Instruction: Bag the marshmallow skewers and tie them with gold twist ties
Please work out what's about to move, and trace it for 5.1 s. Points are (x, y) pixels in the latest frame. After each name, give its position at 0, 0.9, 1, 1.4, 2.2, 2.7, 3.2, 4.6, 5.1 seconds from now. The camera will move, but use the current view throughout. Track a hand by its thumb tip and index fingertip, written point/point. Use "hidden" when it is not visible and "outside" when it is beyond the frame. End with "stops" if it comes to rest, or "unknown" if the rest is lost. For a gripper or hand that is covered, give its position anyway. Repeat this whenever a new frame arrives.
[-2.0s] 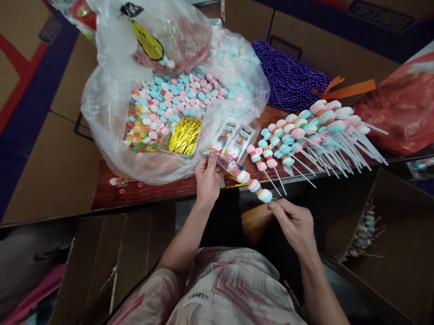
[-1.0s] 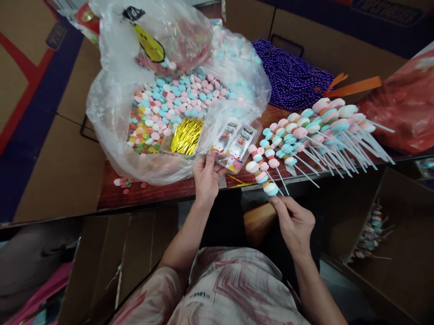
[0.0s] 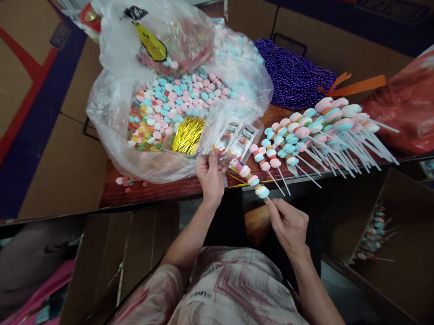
marshmallow skewer: (251, 179) (246, 175) (245, 173) (246, 171) (238, 157) (223, 160) (162, 158) (216, 155) (228, 157)
clear printed candy bag: (226, 162) (234, 163) (232, 161) (240, 164) (240, 162) (223, 160) (162, 158) (217, 152) (229, 155)
gold twist tie: hidden hidden hidden hidden hidden hidden hidden (212, 177) (223, 177)
left hand: (215, 147)/(216, 154) (227, 151)/(227, 156) (229, 152)/(228, 153) (248, 163)/(244, 161) (249, 170)/(248, 169) (228, 179)/(234, 174) (169, 170)/(176, 171) (210, 179)/(206, 176) (223, 174)/(220, 180)
right hand: (266, 202)/(266, 214) (263, 197)/(257, 203) (261, 196)/(255, 197) (258, 193)/(251, 197) (250, 195)/(248, 206) (232, 181)/(231, 195) (191, 141)/(193, 145) (212, 173)/(218, 183) (228, 178)/(227, 185)

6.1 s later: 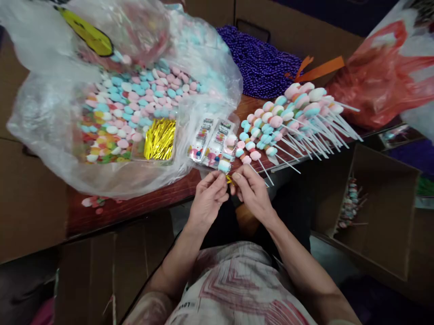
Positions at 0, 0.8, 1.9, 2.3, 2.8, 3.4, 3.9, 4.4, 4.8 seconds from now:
marshmallow skewer: (228, 153) (252, 207) hidden hidden hidden hidden hidden hidden hidden
clear printed candy bag: (229, 151) (251, 210) hidden hidden hidden hidden hidden hidden hidden
gold twist tie: (229, 180) (258, 171) hidden hidden hidden hidden hidden hidden hidden
clear printed candy bag: hidden hidden (216, 155) (236, 172) (256, 182) (240, 188) (229, 184) (218, 179) (211, 182)
left hand: (230, 175)/(225, 178) (235, 171)/(258, 192) (217, 142)/(217, 144) (231, 173)/(227, 173) (239, 177)/(256, 188) (233, 180)/(237, 186) (223, 179)/(221, 184) (207, 170)/(206, 177) (200, 172)/(201, 174)
right hand: (233, 174)/(234, 183) (264, 180)/(262, 186) (297, 188)/(297, 186) (235, 175)/(232, 177) (261, 185)/(259, 191) (259, 184)/(256, 201) (252, 179)/(248, 194) (256, 188)/(249, 184) (224, 196)/(224, 200)

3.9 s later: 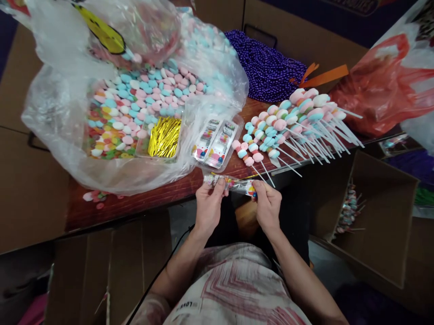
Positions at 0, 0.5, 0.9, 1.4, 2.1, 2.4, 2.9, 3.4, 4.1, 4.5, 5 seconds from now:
marshmallow skewer: (242, 153) (242, 153) (242, 153) (242, 153) (244, 181) (243, 184) (232, 188) (226, 181) (223, 180) (221, 179) (218, 178)
clear printed candy bag: (232, 184) (222, 179) (214, 181) (207, 170) (206, 166) (206, 167) (208, 175) (210, 170) (207, 163) (210, 165) (210, 167)
left hand: (227, 179)/(224, 184) (210, 170)/(209, 177) (204, 171)/(205, 174) (184, 160)/(188, 169) (188, 155)/(190, 161) (188, 155)/(191, 161) (192, 160)/(195, 162) (212, 167)/(211, 163) (211, 164)/(214, 165) (214, 166)/(217, 165) (214, 166)/(222, 169)
right hand: (254, 180)/(250, 195) (258, 189)/(252, 185) (226, 196)/(226, 200) (252, 168)/(253, 170) (264, 196)/(262, 198) (263, 197)/(260, 199) (256, 199)/(253, 202) (246, 199)/(240, 199) (241, 197)/(237, 201) (233, 198)/(232, 205) (235, 199)/(230, 201)

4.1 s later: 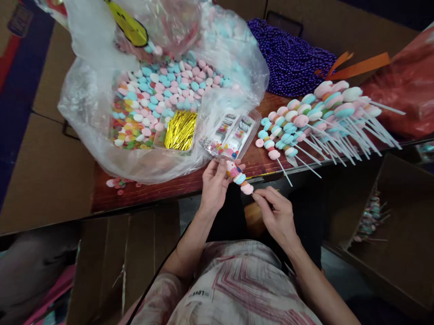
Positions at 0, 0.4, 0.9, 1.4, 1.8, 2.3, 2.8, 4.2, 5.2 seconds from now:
marshmallow skewer: (238, 176) (236, 175) (233, 174) (234, 173) (232, 168) (226, 156) (210, 154) (133, 147) (187, 150)
clear printed candy bag: (222, 158) (226, 160) (226, 162) (227, 162) (226, 160) (226, 157) (212, 156) (142, 147) (192, 145)
left hand: (228, 160)/(229, 160) (230, 161)/(232, 161) (230, 161)/(237, 165) (241, 168)/(246, 170) (238, 166)/(239, 165) (238, 166)/(244, 165) (231, 173)/(238, 170) (151, 165)/(153, 168) (185, 160)/(189, 169)
right hand: (255, 195)/(250, 199) (247, 195)/(245, 202) (249, 196)/(243, 198) (250, 193)/(243, 193) (250, 192)/(245, 194) (244, 189)/(239, 193) (235, 185)/(233, 197) (180, 122)/(176, 127) (190, 172)/(194, 170)

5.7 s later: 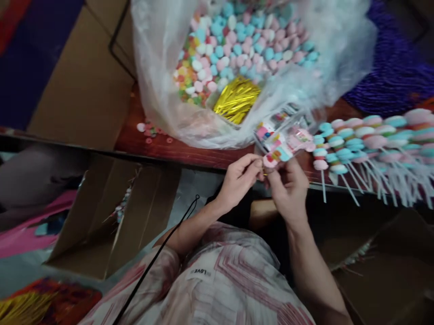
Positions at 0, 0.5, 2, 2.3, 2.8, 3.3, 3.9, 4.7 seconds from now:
marshmallow skewer: (288, 149) (303, 157) (374, 239) (410, 266) outside hidden hidden hidden
clear printed candy bag: (291, 147) (304, 156) (376, 238) (415, 263) outside hidden hidden hidden
gold twist tie: (263, 170) (282, 169) (362, 256) hidden hidden hidden hidden hidden
clear printed candy bag: hidden hidden hidden hidden hidden (294, 137) (323, 181) (304, 183)
left hand: (268, 162)/(266, 168) (300, 177)/(284, 181) (383, 253)/(353, 262) (421, 293)/(392, 286) (350, 179)/(346, 186) (293, 129)/(291, 132) (320, 173)/(315, 182) (316, 180)/(300, 180)
right hand: (269, 166)/(272, 172) (290, 188)/(282, 182) (367, 258)/(358, 257) (371, 270)/(357, 269) (386, 272)/(377, 273) (350, 228)/(340, 222) (327, 198)/(321, 200) (328, 194)/(313, 206)

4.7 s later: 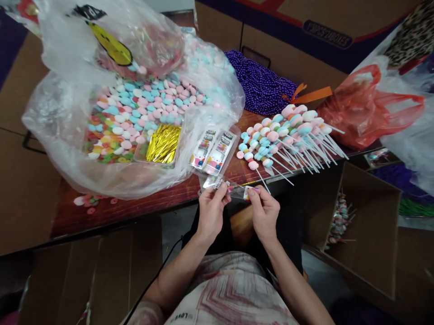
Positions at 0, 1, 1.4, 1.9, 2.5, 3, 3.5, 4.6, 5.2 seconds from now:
marshmallow skewer: (248, 156) (248, 157) (243, 181) (232, 186) (226, 187) (224, 187) (220, 180) (215, 172) (181, 168)
clear printed candy bag: (229, 188) (207, 173) (199, 167) (201, 170) (208, 176) (209, 173) (214, 174) (214, 172) (178, 167)
left hand: (230, 184)/(227, 187) (189, 161)/(192, 164) (182, 157)/(187, 161) (186, 160)/(189, 165) (193, 163)/(199, 164) (208, 166)/(213, 167) (215, 171)/(218, 171) (219, 178)/(223, 177) (191, 186)/(204, 178)
right hand: (249, 189)/(248, 202) (262, 175)/(257, 179) (261, 202)/(258, 204) (259, 203)/(255, 205) (249, 203)/(246, 207) (242, 204)/(239, 213) (238, 200)/(234, 205) (230, 201)/(230, 210) (199, 188)/(202, 203)

